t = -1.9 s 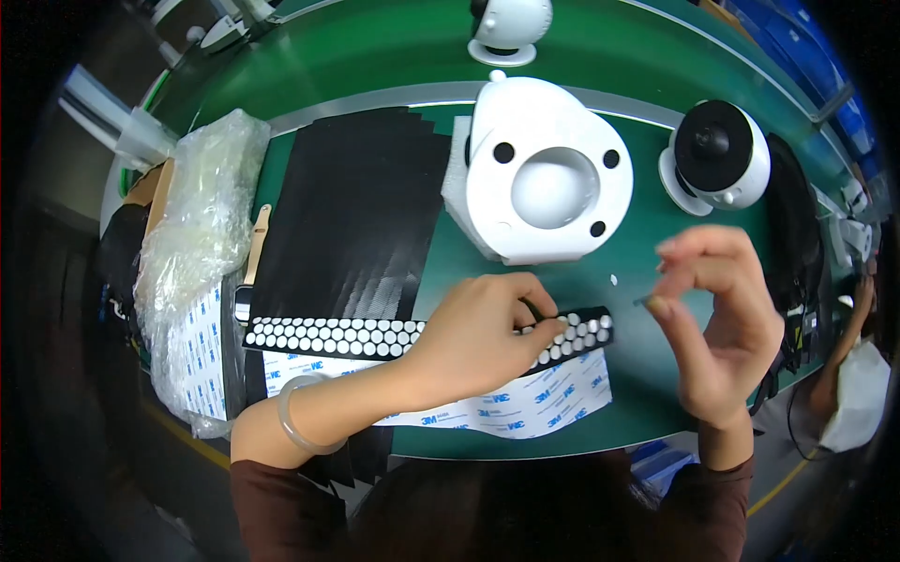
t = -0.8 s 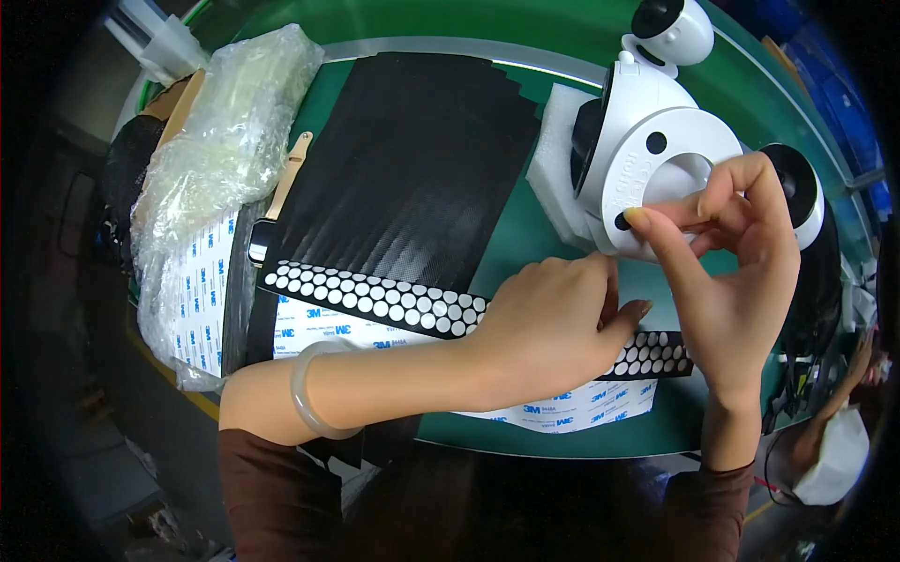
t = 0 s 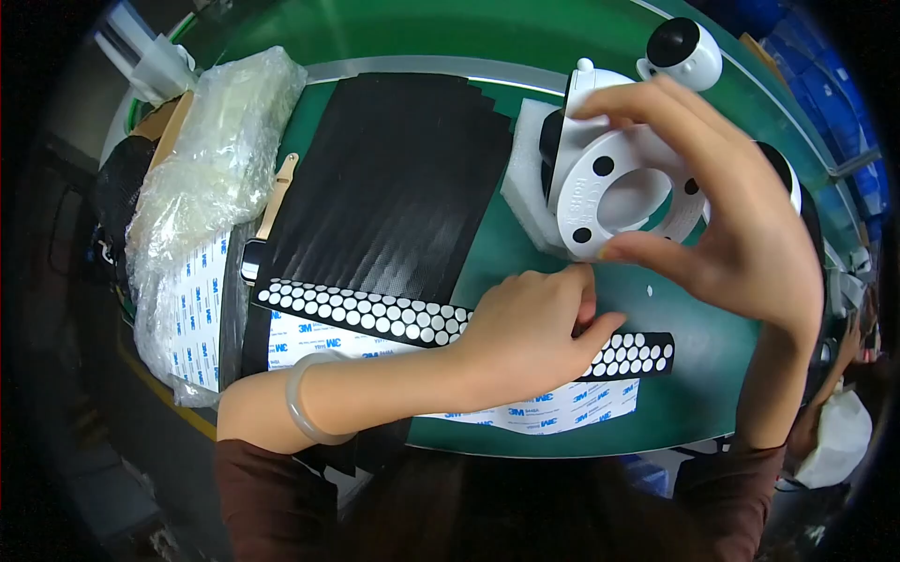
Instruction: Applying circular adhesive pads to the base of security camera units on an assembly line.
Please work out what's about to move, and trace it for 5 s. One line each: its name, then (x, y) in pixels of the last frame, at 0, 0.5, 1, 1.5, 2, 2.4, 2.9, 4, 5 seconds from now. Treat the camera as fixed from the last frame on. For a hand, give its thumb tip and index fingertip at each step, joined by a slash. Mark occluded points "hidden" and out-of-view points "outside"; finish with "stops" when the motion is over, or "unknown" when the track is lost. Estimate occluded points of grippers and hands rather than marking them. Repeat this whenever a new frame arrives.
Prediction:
white round camera unit with black face: (626, 166) outside (834, 194) stops
white round camera unit with black face: (682, 55) (682, 55) (682, 55) (682, 55) (749, 97) hidden (680, 219) (689, 209) (689, 209)
white foam ring holder: (546, 180) (546, 180) (546, 180) (618, 208) (620, 224) (657, 214) (603, 205) stops
black strip of round adhesive pads: (457, 326) (461, 333) (458, 331) (461, 334) (465, 324) (465, 324) (465, 324) (469, 320) (505, 335)
left hand: (616, 320)/(572, 322) (613, 335)/(572, 343) (610, 351)/(568, 346) (598, 376)/(565, 351) (538, 326)/(556, 239) (579, 326)/(596, 242) (587, 312)/(572, 222) (601, 325)/(565, 308) (641, 336)/(632, 331)
right hand: (640, 226)/(607, 129) (559, 11)/(555, 7) (565, 88)/(571, 73) (678, 236)/(668, 226) (719, 119)/(764, 81) unknown

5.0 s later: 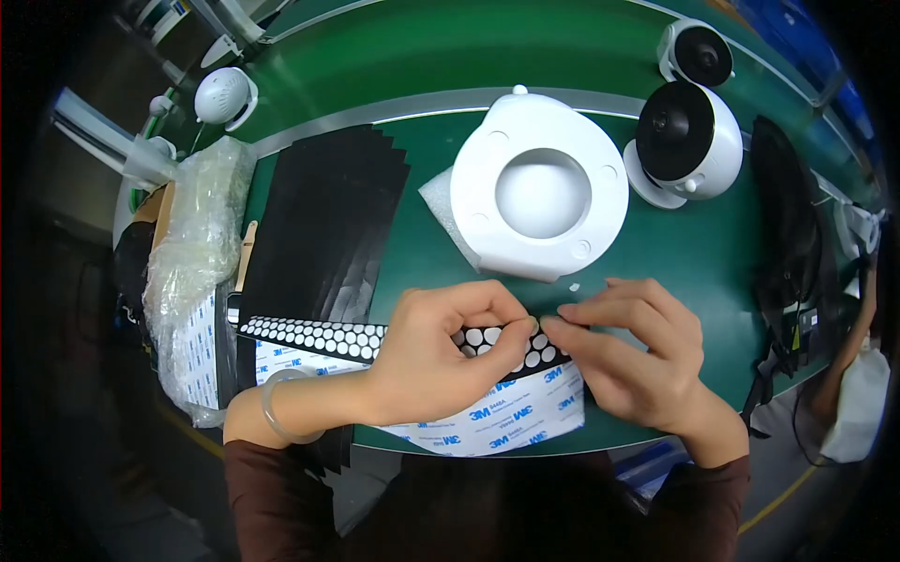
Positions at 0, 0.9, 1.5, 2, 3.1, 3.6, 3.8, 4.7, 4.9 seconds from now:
white round camera unit with black face: (540, 185) (540, 185) (540, 185) (540, 185) (540, 185) (548, 180) (559, 174) (563, 186) (561, 192)
black strip of round adhesive pads: (415, 344) (404, 344) (405, 346) (405, 347) (399, 342) (400, 334) (395, 333) (397, 334) (407, 340)
small black round pad: hidden hidden hidden hidden (541, 334) (505, 228) (514, 227) (518, 234) (518, 234)
left hand: (526, 331)/(521, 327) (516, 347)/(519, 340) (509, 340)/(515, 332) (513, 342)/(514, 331) (512, 339)/(514, 329) (501, 311)/(484, 231) (516, 310)/(503, 232) (509, 334)/(488, 273) (511, 353)/(506, 322)
right hand: (579, 348)/(561, 322) (570, 347)/(564, 330) (567, 351)/(561, 324) (567, 354)/(559, 330) (558, 338)/(564, 323) (527, 231)/(529, 217) (530, 225)/(533, 216) (604, 245)/(608, 199) (579, 360)/(582, 330)

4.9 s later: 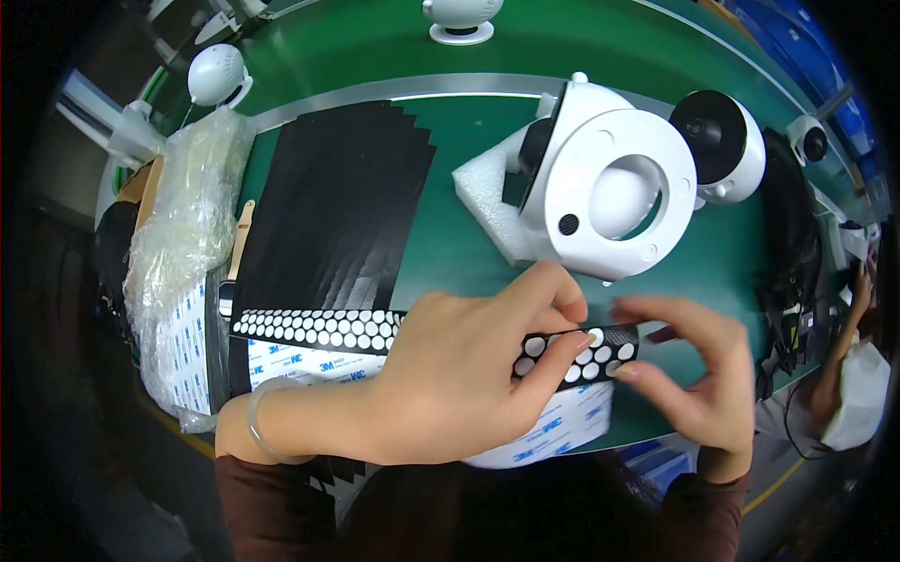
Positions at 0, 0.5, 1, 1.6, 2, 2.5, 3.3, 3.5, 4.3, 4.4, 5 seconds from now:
white round camera unit with black face: (609, 180) (609, 180) (609, 180) (609, 180) (610, 182) (611, 182) (615, 188) (620, 193) stops
black strip of round adhesive pads: (433, 334) (439, 334) (445, 335) (444, 329) (440, 326) (436, 325) (443, 324) (449, 324) stops
small black round pad: hidden hidden (600, 341) (695, 274) (652, 256) (639, 261) (642, 272) (648, 274) (662, 280) (660, 277) (658, 270)
left hand: (561, 347)/(559, 314) (566, 342)/(567, 338) (557, 340)/(561, 343) (555, 338)/(551, 317) (550, 321)/(529, 227) (559, 314)/(540, 225) (562, 320)/(547, 229) (561, 321)/(545, 213) (574, 317)/(544, 235) (575, 316)/(545, 238) (554, 319)/(542, 198)
right hand: (627, 354)/(630, 323) (618, 362)/(610, 318) (621, 362)/(624, 326) (698, 276)/(695, 260) (661, 259)/(660, 247) (652, 259)/(656, 251) (656, 278)/(662, 257) (659, 287)/(664, 272) (671, 285)/(671, 273) (671, 281)/(671, 273) (664, 279)/(670, 267)

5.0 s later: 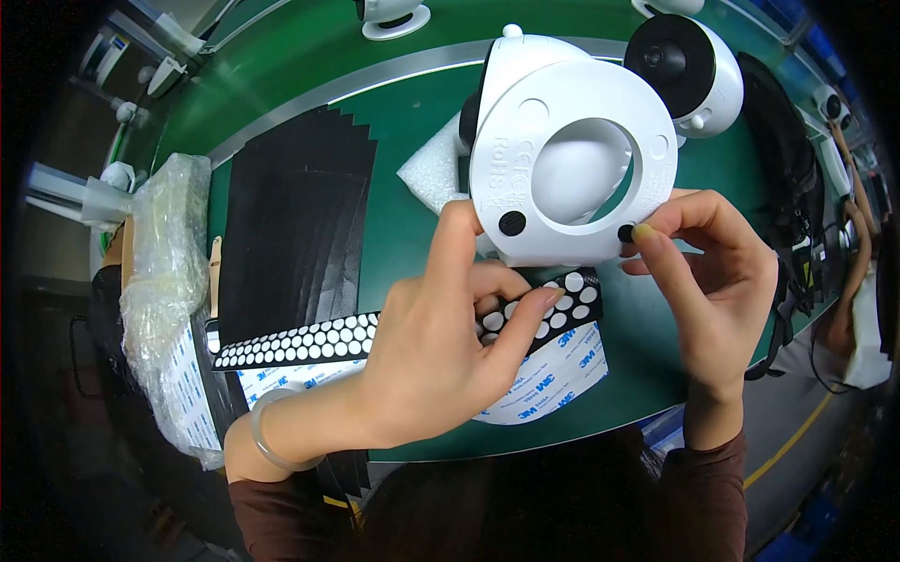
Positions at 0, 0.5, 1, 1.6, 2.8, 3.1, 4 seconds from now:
white round camera unit with black face: (571, 149) (570, 149) (554, 162) stops
white round camera unit with black face: (391, 14) (391, 14) (391, 14) outside (683, 82) stops
black strip of round adhesive pads: (411, 329) (412, 331) (375, 339) (377, 339) (605, 345) (605, 325) (597, 375)
white 3M backing sheet: (427, 388) (427, 388) (427, 388) (427, 388) (555, 385) (600, 351) (595, 404)
left hand: (523, 303)/(476, 174) (525, 302)/(480, 175) (544, 312)/(492, 253) (525, 320)/(452, 224) (534, 381)/(514, 347) (588, 342)/(581, 320) (533, 387)/(522, 379)
right hand: (640, 239)/(646, 224) (644, 225)/(672, 164) outside unknown

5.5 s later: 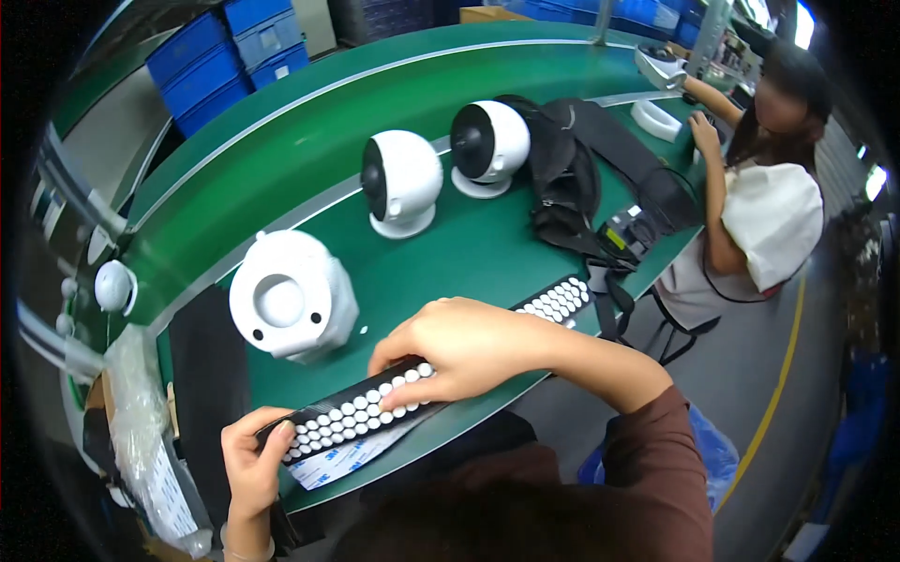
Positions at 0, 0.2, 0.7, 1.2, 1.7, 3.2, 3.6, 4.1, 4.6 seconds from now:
black strip of round adhesive pads: (443, 368) (445, 356) (432, 366) (409, 390) (352, 409) (336, 429) (337, 430) (339, 444) (361, 380)
small black round pad: hidden hidden hidden hidden hidden hidden hidden (289, 456) (336, 247)
left hand: (291, 424)/(296, 415) (298, 416)/(307, 407) (330, 447)/(316, 411) (316, 436)/(329, 430) (291, 447)/(303, 451) (300, 469)/(302, 459) (302, 472)/(303, 457) (293, 459)/(294, 451) (268, 416)/(291, 399)
right hand: (396, 406)/(390, 371) (424, 405)/(390, 354) (442, 374)/(404, 355) (361, 415)/(345, 396) (310, 443)/(274, 428) (306, 455)/(290, 444) (305, 456)/(290, 445) (309, 471)/(300, 464) (332, 246)/(337, 243)

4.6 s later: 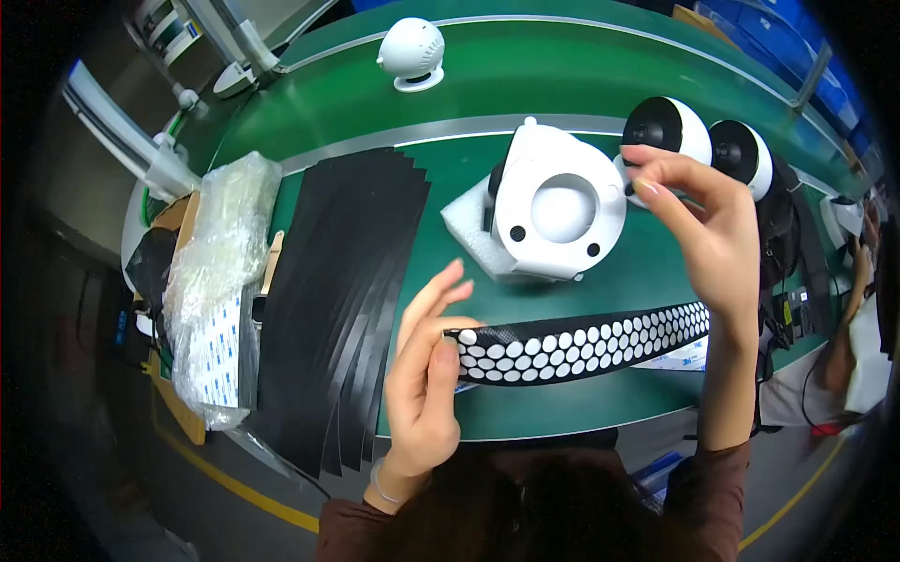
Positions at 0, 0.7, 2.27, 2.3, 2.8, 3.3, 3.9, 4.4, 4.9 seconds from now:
black strip of round adhesive pads: (598, 346) (619, 343) (613, 353) (618, 354) (630, 349) (630, 351) (610, 344) (618, 340) (621, 338)
small black round pad: (630, 187) (537, 177) (529, 176) stops
small black round pad: hidden hidden hidden hidden hidden (528, 349) (639, 204) (612, 201) (617, 206)
left hand: (444, 343)/(479, 330) (516, 347)/(550, 335) (501, 366)/(517, 342) (504, 369)/(520, 345) (503, 369)/(515, 353) (500, 365)/(510, 348) (491, 353)/(501, 336) (522, 352)/(537, 345) (526, 350)/(537, 344)
right hand: (634, 185)/(629, 182) (553, 169)/(556, 162) (571, 360)/(567, 328) (572, 362)/(567, 333) (567, 390)/(558, 354) (551, 359)/(550, 346) (651, 198)/(644, 197) (620, 196)/(622, 193) (626, 201)/(625, 200)

